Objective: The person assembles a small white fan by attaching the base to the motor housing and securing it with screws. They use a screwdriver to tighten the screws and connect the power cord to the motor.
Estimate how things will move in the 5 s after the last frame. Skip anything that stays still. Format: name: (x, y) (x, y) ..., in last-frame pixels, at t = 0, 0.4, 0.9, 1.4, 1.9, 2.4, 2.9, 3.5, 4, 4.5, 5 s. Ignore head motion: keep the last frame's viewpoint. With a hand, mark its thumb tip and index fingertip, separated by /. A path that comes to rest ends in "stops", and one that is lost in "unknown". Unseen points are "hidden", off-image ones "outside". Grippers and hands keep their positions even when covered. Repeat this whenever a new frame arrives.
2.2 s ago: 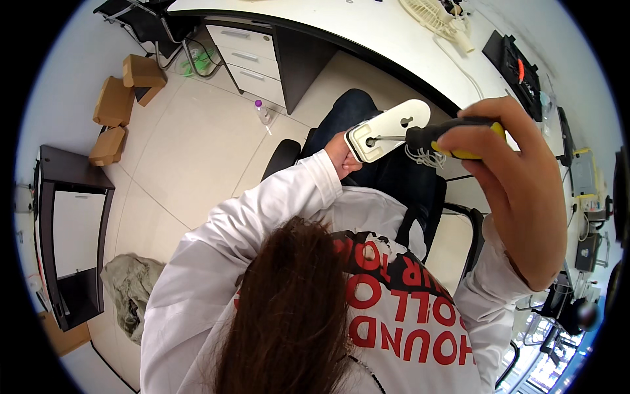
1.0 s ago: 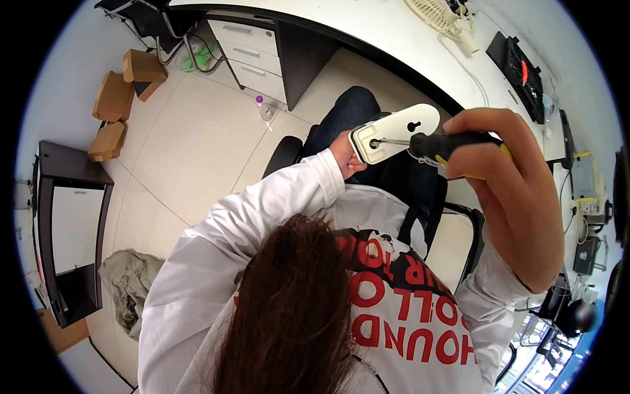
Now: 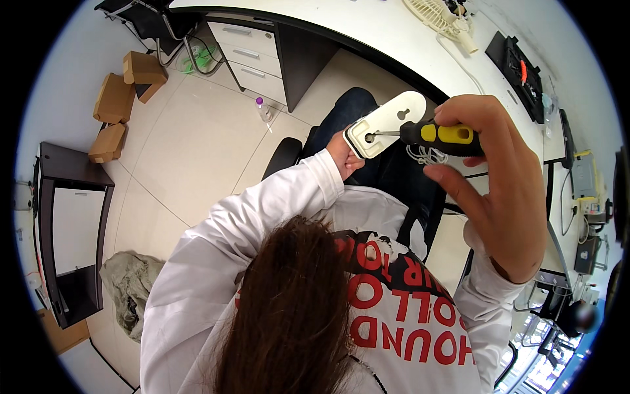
black and yellow screwdriver: (433, 137) (464, 168) (468, 90) (458, 110) (497, 171) (558, 231) (461, 209) (422, 262) (429, 257) (407, 242) (419, 235)
white fan clamp base: (385, 124) (398, 132) (405, 134) (420, 154) (426, 194) (422, 202) (401, 184) (387, 207) (398, 185) (389, 200) (392, 211)
left hand: (358, 126)/(371, 131) (370, 128)/(383, 133) (381, 138)/(385, 151) (394, 156)/(396, 168) (403, 189)/(397, 200) (399, 180)/(403, 190) (385, 154)/(394, 162) (372, 156)/(374, 172) (393, 152)/(421, 160) (377, 164)/(389, 173) (382, 167)/(377, 179)
right hand: (445, 165)/(451, 125) (481, 193)/(489, 160) (509, 81)/(491, 29) (544, 43)/(520, 39) (589, 122)/(578, 132) (576, 229)/(565, 184) (439, 207)/(444, 190) (415, 257)/(409, 240) (424, 248)/(423, 230) (402, 240)/(402, 225) (412, 230)/(412, 215)

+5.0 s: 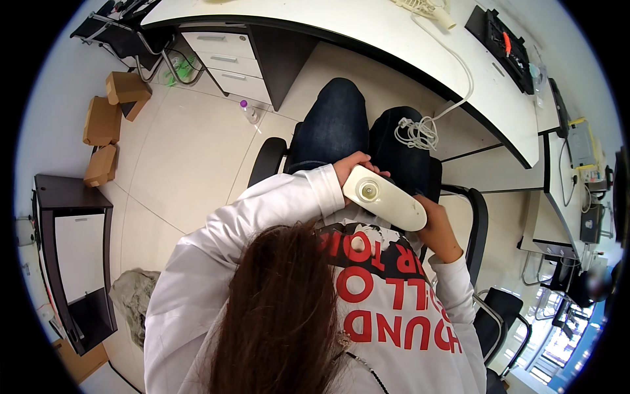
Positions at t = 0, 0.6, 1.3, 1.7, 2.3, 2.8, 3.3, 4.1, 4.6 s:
black and yellow screwdriver: (415, 221) (430, 210) (430, 216) (428, 212) (473, 226) (474, 217) (475, 215) (485, 197) (513, 181)
white fan clamp base: (385, 199) (383, 196) (381, 201) (382, 199) (450, 172) (451, 168) (450, 172) (445, 178) (520, 122)
left hand: (370, 156)/(365, 169) (365, 154)/(368, 167) (368, 156)/(364, 168) (364, 161)/(375, 166) (346, 144)/(345, 148) (380, 154)/(384, 158) (362, 183)/(363, 176) (370, 186)/(366, 180) (373, 101)/(378, 106)
right hand: (408, 217)/(406, 202) (410, 217)/(408, 208) (408, 222)/(405, 210) (407, 220)/(404, 210) (470, 203)/(467, 192) (480, 190)/(470, 180) (479, 190)/(467, 183) (475, 196)/(465, 193) (540, 151)/(530, 146)

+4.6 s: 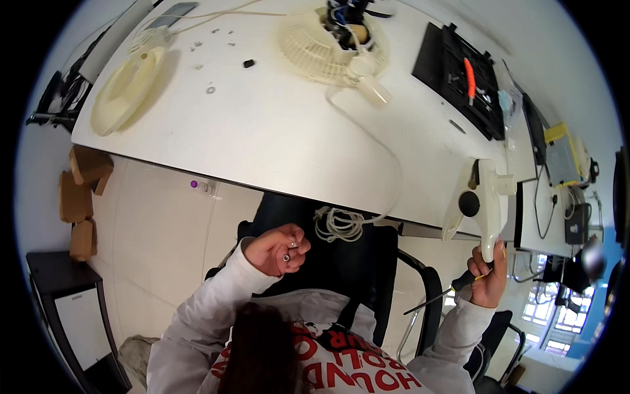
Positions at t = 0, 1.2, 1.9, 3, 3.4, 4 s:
black and yellow screwdriver: (463, 282) (454, 258) (454, 254) stops
white fan clamp base: (482, 205) (457, 192) (457, 190) stops
small metal nut: (286, 258) hidden hidden (278, 59) stops
silver bolt: (293, 244) (237, 46) hidden hidden hidden (259, 44)
left hand: (291, 236)/(297, 241) (241, 34)/(252, 35) (243, 26)/(256, 29) (262, 62)/(259, 59) (243, 57)/(233, 37) (216, 40)/(218, 27)
right hand: (503, 243)/(491, 233) (496, 217)/(474, 212) (496, 215)/(474, 218) (497, 208)/(471, 211) (495, 207)/(470, 211) (497, 208)/(469, 204)

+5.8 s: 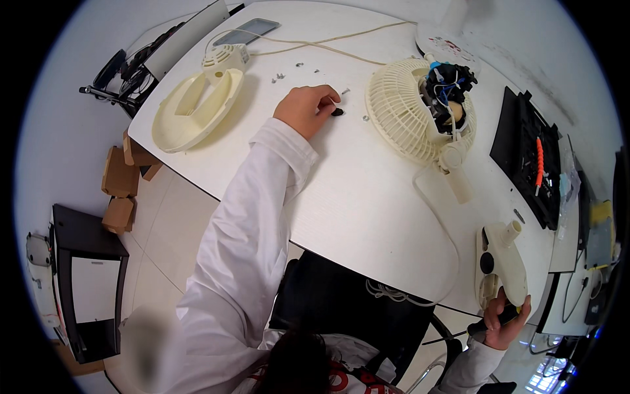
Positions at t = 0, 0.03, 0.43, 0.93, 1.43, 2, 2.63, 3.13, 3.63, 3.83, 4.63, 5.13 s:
black and yellow screwdriver: (479, 326) (479, 326) (481, 326) (483, 328) (484, 333) (530, 323) (536, 298) (530, 318) (495, 251) (475, 219) (465, 214) (449, 218)
white fan clamp base: (502, 264) (502, 264) (502, 265) (499, 264) (506, 266) (539, 261) (532, 249) stops
small black plastic knob: (338, 112) (337, 112) (337, 113) (338, 114) (338, 113) (338, 113) (337, 112) (337, 116) (348, 121) stops
left hand: (328, 108)/(332, 101) (329, 108)/(333, 101) (330, 109)/(335, 105) (329, 108)/(333, 100) (328, 109)/(332, 104) (330, 114)/(335, 107) (330, 115)/(335, 108) (334, 119)/(335, 111) (343, 125)/(345, 117) (344, 125)/(345, 118) (350, 123)/(357, 112) (368, 130)/(373, 126)
right hand: (531, 294)/(507, 280) (531, 295)/(507, 280) (528, 296)/(503, 293) (526, 295)/(506, 273) (525, 304)/(511, 287) (547, 290)/(542, 277) (534, 283)/(537, 272) (527, 301)/(548, 275) (479, 235)/(493, 208) (455, 208)/(475, 183) (447, 200)/(465, 185) (430, 205)/(451, 190)

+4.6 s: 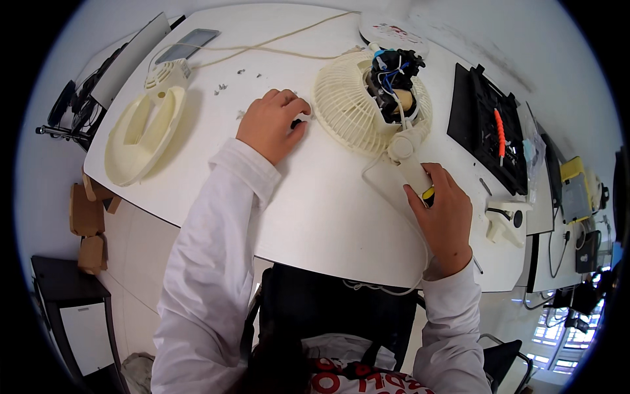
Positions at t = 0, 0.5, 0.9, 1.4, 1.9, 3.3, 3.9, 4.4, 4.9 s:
black and yellow screwdriver: (431, 199) (416, 205) (448, 233) (448, 233) (448, 233) (364, 324) (353, 319) (363, 322) (434, 313)
white fan head with exposed motor and cord: (374, 101) (375, 103) (370, 103) (361, 101) (351, 100) (398, 129) (398, 131) (398, 138) (388, 141)
left hand: (299, 125)/(305, 113) (318, 130)/(323, 125) (350, 160)/(342, 132) (350, 184)/(337, 124) (340, 156)/(316, 115) (386, 168)/(358, 141) (388, 180)/(358, 150) (395, 197)/(361, 149) (389, 222)/(354, 166)
right hand: (411, 188)/(427, 170) (394, 195)/(413, 176) (373, 212)/(373, 176) (364, 217)/(371, 188) (379, 220)/(380, 201) outside outside/(317, 391) outside outside

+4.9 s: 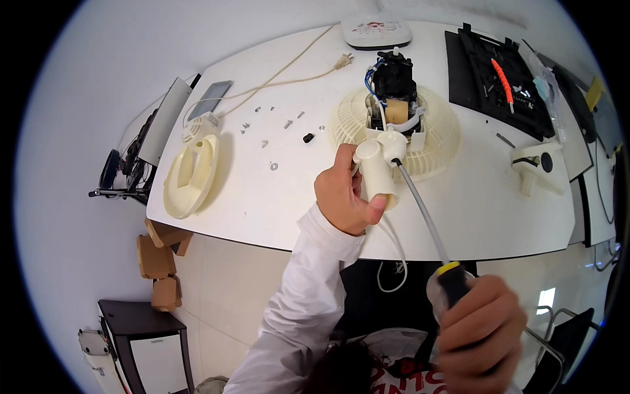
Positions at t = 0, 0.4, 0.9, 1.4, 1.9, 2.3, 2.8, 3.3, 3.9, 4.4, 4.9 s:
black and yellow screwdriver: (452, 276) (491, 263) (476, 273) (433, 281) (483, 272) (512, 245) (527, 243) (527, 222) (533, 219) (526, 224) (530, 218)
white fan head with exposed motor and cord: (395, 126) (400, 128) (397, 132) (397, 133) (396, 134) (399, 137) (391, 162) stops
left hand: (392, 193)/(360, 155) (407, 201)/(368, 161) (412, 201)/(372, 157) (417, 203)/(373, 158) (419, 215)/(380, 164) (399, 226)/(381, 170) (334, 243)/(325, 182) (310, 223)/(320, 184) (319, 233)/(320, 190) (317, 231)/(317, 190) (314, 246)/(319, 195)
right hand: outside/(454, 381) (521, 351)/(520, 326) (468, 349)/(480, 318) (418, 302)/(411, 314) (489, 330)/(493, 311) (542, 277)/(543, 243) (553, 275)/(551, 231) (552, 260)/(555, 214) (557, 247)/(558, 209) (550, 247)/(554, 221) (552, 241)/(554, 215)

